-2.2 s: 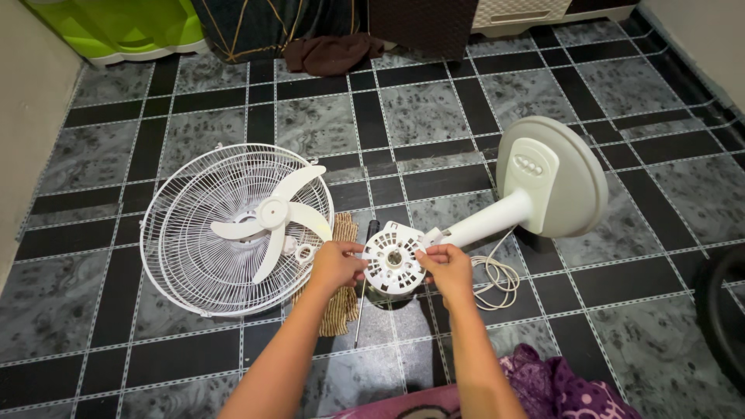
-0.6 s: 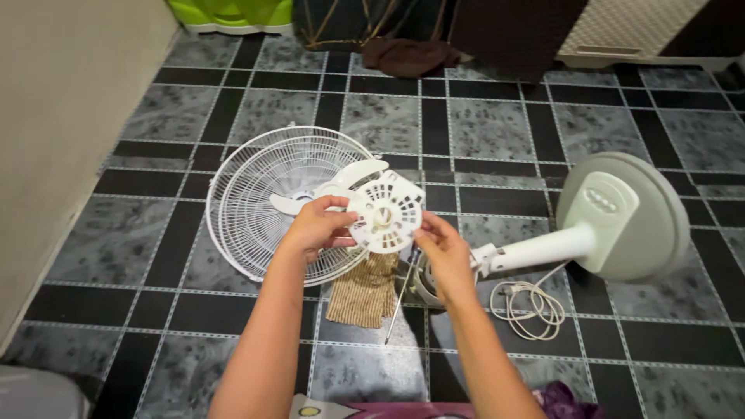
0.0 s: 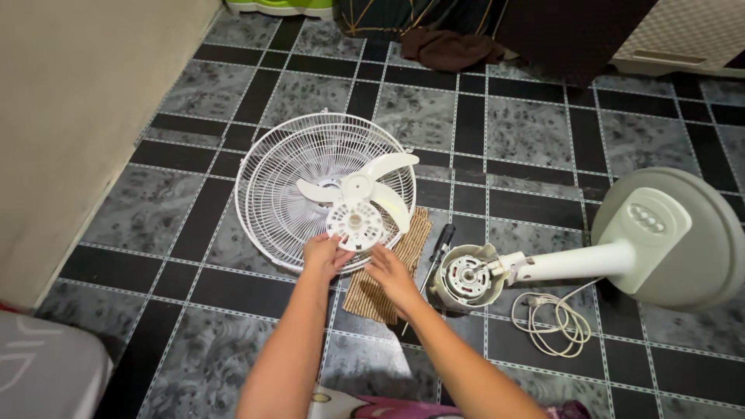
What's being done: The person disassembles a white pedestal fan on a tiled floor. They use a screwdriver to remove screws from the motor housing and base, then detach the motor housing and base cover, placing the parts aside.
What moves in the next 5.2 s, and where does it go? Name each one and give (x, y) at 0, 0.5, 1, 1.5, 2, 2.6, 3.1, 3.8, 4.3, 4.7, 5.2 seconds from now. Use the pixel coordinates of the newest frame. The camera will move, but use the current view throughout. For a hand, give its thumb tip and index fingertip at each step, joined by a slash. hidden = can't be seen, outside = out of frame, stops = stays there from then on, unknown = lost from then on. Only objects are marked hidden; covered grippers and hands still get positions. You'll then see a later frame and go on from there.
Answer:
white perforated motor cover: (354, 225) (320, 225) (317, 226) (335, 217) stops
white fan stand with motor and round base: (608, 261) (608, 261) (608, 261) (608, 261) (618, 260) (615, 287) (610, 298) (618, 295) (624, 297) (628, 295) (637, 295)
long black-handled screwdriver: (431, 268) (431, 268) (431, 268) (431, 268) (431, 268) (431, 268) (444, 239) (441, 241) (431, 223) (452, 193) (541, 193)
left hand: (338, 235)/(338, 233) (327, 244)/(318, 235) (351, 224)/(330, 218) (480, 286)/(449, 256) (498, 300)/(460, 237) (479, 268)/(456, 208) (443, 269)/(433, 247) (437, 289)/(432, 271) (417, 249)/(415, 257) (430, 213)/(431, 216) (494, 202)/(500, 198)
right hand: (367, 268)/(375, 245) (345, 270)/(359, 243) (373, 265)/(373, 229) (541, 230)/(543, 221) (519, 274)/(521, 249) (517, 257)/(526, 243) (524, 253)/(527, 241) (525, 252)/(531, 241) (526, 253)/(532, 242) (525, 261)/(537, 234) (614, 229)/(602, 221)

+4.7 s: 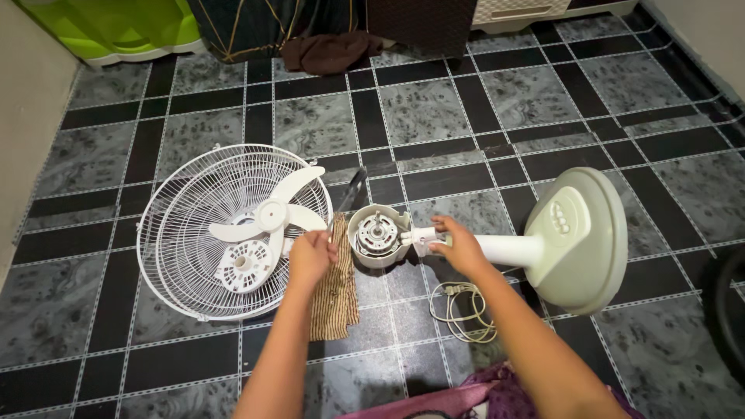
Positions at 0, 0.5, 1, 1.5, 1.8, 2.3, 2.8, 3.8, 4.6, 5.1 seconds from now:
white fan stand with motor and round base: (519, 250) (523, 250) (523, 250) (523, 250) (523, 250) (521, 250) (518, 247) (525, 249) (528, 226) (565, 162)
long black-handled screwdriver: (340, 208) (405, 194) (405, 214) (438, 220) (394, 213) (369, 198) (364, 190) (396, 209) (353, 232) (410, 261)
left hand: (327, 234)/(331, 236) (361, 215)/(369, 208) (363, 198)/(369, 192) (449, 260)/(445, 239) (408, 244)/(403, 228) (384, 232)/(370, 226) (381, 221)/(372, 220) (383, 250)/(376, 241) (375, 259)/(364, 261) (428, 261)/(420, 263)
right hand: (431, 248)/(433, 219) (492, 195)/(484, 188) (446, 237)/(434, 235) (456, 283)/(441, 285) (480, 286)/(477, 262) (453, 259)/(450, 231) (452, 246)/(445, 233) (583, 203)/(639, 159) (578, 186)/(589, 166) (584, 114)/(596, 55)

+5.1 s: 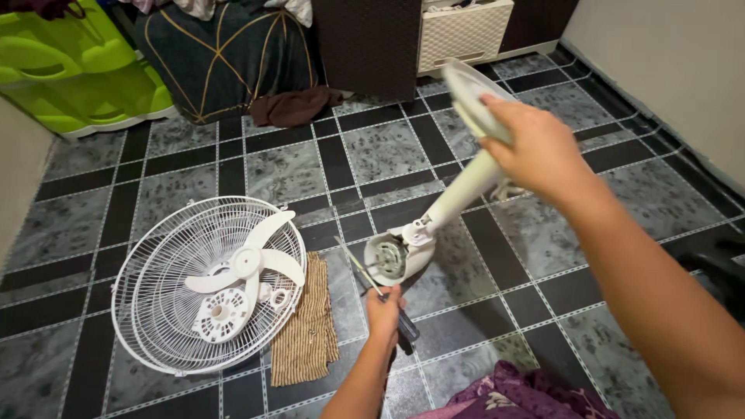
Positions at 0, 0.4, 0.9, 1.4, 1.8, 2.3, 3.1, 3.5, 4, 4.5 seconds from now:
white fan stand with motor and round base: (475, 180) (455, 177) (445, 180) (425, 199) (414, 192) (403, 202) (386, 204) (397, 194) (402, 197) (408, 206)
long black-handled screwdriver: (376, 286) (384, 313) (305, 203) (294, 200) (287, 198) (302, 259) (329, 322) (321, 328) stops
black plastic lock nut: hidden (485, 118) (464, 146) (441, 160) (441, 160) (420, 168) (399, 167) (413, 156) (414, 156) (426, 168)
left hand: (398, 286)/(391, 289) (384, 308)/(374, 306) (328, 195)/(330, 189) (338, 205)/(323, 192) (321, 192)/(320, 194) (306, 257)/(312, 249) (335, 328)/(323, 322) (280, 187)/(294, 194) (303, 175)/(293, 145) (309, 175)/(301, 143)
right hand: (486, 143)/(485, 98) (458, 171)/(444, 143) (427, 236)/(399, 205) (408, 292)/(426, 198) (445, 178)/(457, 131) (418, 183)/(424, 152) (402, 181)/(406, 148) (415, 176)/(418, 141) (414, 179)/(406, 143) (444, 189)/(402, 164)

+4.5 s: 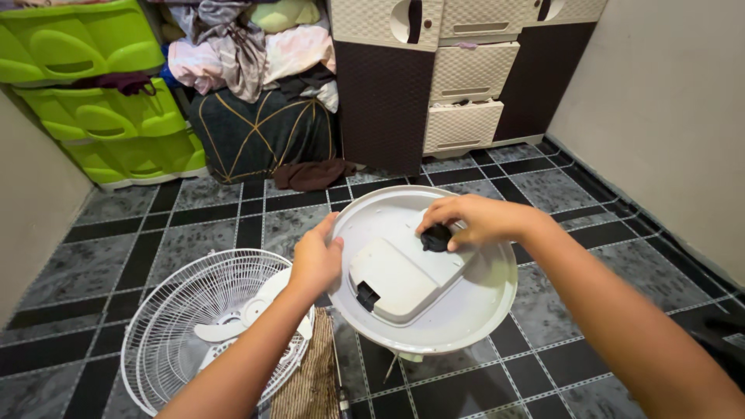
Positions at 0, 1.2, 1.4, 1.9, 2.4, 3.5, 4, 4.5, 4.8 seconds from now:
left hand: (339, 238)/(334, 213) (346, 240)/(341, 213) (346, 238)/(342, 211) (346, 241)/(341, 213) (351, 240)/(346, 214) (421, 244)/(441, 212) (447, 248)/(433, 233) (427, 258)/(460, 233) (447, 254)/(437, 229)
right hand: (451, 256)/(417, 234) (428, 256)/(443, 224) (446, 268)/(422, 245) (434, 271)/(426, 240) (450, 272)/(450, 257) (498, 222)/(477, 201) (489, 220)/(466, 199) (483, 215)/(463, 197) (474, 234)/(454, 208)

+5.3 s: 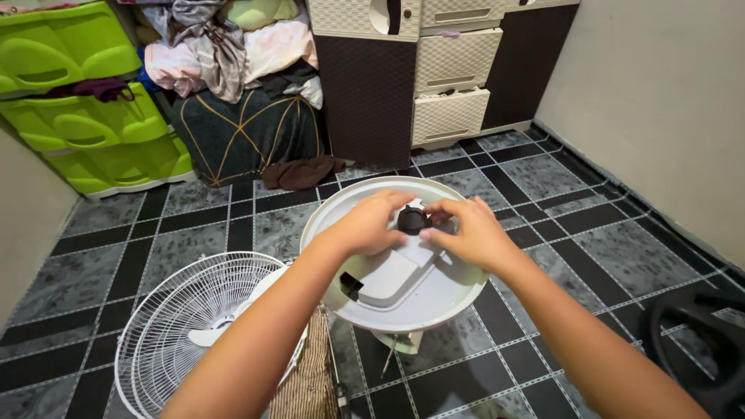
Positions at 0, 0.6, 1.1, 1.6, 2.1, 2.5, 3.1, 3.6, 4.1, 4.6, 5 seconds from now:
black plastic lock nut: (411, 220) (415, 218) (410, 226) (416, 232) (411, 227) (416, 229) (417, 226) (408, 222) (409, 221) (409, 223) (369, 206)
left hand: (405, 242)/(415, 197) (428, 229)/(398, 211) (394, 243)/(429, 214) (436, 211)/(405, 218) (399, 241)/(427, 226) (416, 219)/(416, 201) (410, 244)/(420, 225) (404, 229)/(407, 202) (408, 245)/(420, 214) (420, 196)/(399, 206) (379, 219)/(369, 194)
right hand: (426, 239)/(428, 215) (423, 247)/(428, 203) (422, 249)/(434, 190) (419, 254)/(429, 189) stops

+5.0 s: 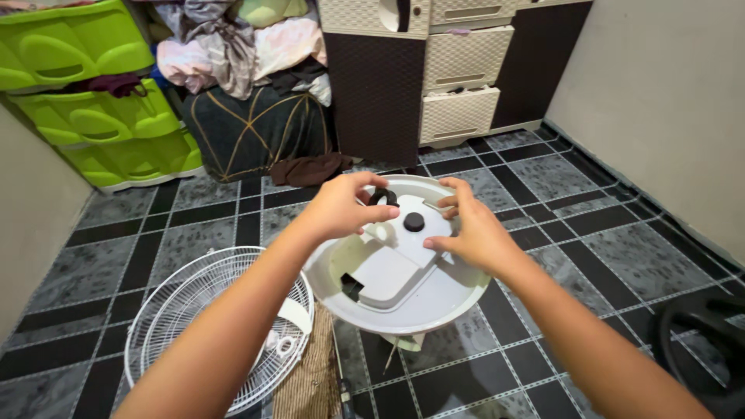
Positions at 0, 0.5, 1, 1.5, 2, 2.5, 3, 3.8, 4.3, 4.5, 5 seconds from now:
black plastic lock nut: (383, 201) (243, 235) (245, 353) (249, 382) (246, 380) (246, 380) hidden hidden hidden hidden hidden
left hand: (392, 216)/(383, 190) (259, 248)/(257, 212) (262, 365)/(253, 341) (254, 394)/(255, 374) (265, 338)/(265, 332) (316, 268)/(336, 265) (335, 260)/(356, 262) (450, 265)/(403, 189) (450, 263)/(415, 196) (450, 261)/(421, 205) (514, 285)/(482, 214)
right hand: (426, 248)/(443, 181) (418, 253)/(435, 190) (419, 255)/(435, 197) (426, 257)/(436, 203) (416, 264)/(433, 207) (441, 218)/(447, 193) (447, 243)/(448, 230) (432, 261)/(431, 245) (432, 264)/(429, 247) (432, 265)/(428, 247) (448, 267)/(438, 247)

